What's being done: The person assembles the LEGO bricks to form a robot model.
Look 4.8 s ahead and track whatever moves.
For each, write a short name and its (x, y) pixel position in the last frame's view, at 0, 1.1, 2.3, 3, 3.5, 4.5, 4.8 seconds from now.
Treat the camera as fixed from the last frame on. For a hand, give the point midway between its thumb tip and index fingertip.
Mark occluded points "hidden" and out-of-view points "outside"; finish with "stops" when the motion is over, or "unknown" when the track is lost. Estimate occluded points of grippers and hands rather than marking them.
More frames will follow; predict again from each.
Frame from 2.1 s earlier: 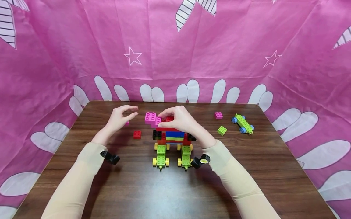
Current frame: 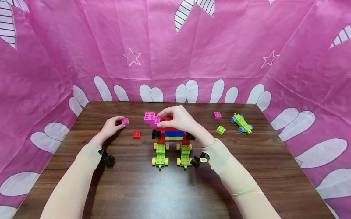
pink square brick: (125, 122) (133, 99) (187, 109) (196, 117) (197, 118) (197, 121) (196, 121)
left hand: (126, 121) (134, 99) (190, 110) (199, 117) (199, 118) (195, 122) (195, 122)
right hand: (160, 121) (165, 107) (197, 108) (200, 118) (201, 119) (200, 122) (199, 122)

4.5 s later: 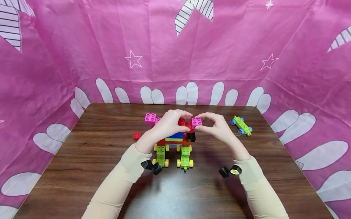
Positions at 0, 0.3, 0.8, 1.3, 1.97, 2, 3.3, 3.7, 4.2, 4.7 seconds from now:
right hand: (199, 123) (198, 123) (197, 124) (197, 124) (196, 125) (196, 125) (215, 112) (222, 112) (223, 112) (222, 116)

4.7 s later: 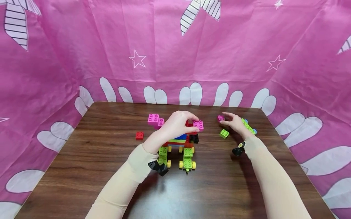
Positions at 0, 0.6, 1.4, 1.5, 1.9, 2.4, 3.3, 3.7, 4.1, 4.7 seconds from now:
pink square brick: (221, 118) (221, 119) (220, 118) (221, 118) (222, 116) (221, 111) (211, 115) (207, 118) (205, 121) (204, 121)
right hand: (226, 117) (225, 118) (225, 119) (225, 118) (226, 116) (225, 112) (215, 116) (211, 119) (209, 121) (207, 122)

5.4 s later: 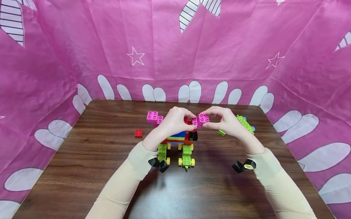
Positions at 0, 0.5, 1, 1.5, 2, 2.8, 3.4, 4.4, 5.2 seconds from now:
left hand: (200, 123) (200, 123) (201, 124) (201, 124) (201, 123) (201, 120) (198, 115) (143, 113) (141, 132)

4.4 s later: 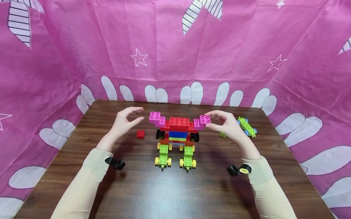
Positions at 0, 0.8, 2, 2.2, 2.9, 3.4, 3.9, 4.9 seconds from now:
red square brick: (140, 134) (140, 134) (140, 132) (140, 129) (143, 107) (153, 97) (169, 100) (179, 109)
left hand: (145, 113) (143, 132) (139, 132) (139, 130) (142, 108) (152, 97) (169, 100) (181, 109)
right hand: (209, 120) (209, 121) (209, 120) (209, 120) (206, 115) (201, 110) (193, 106) (184, 109)

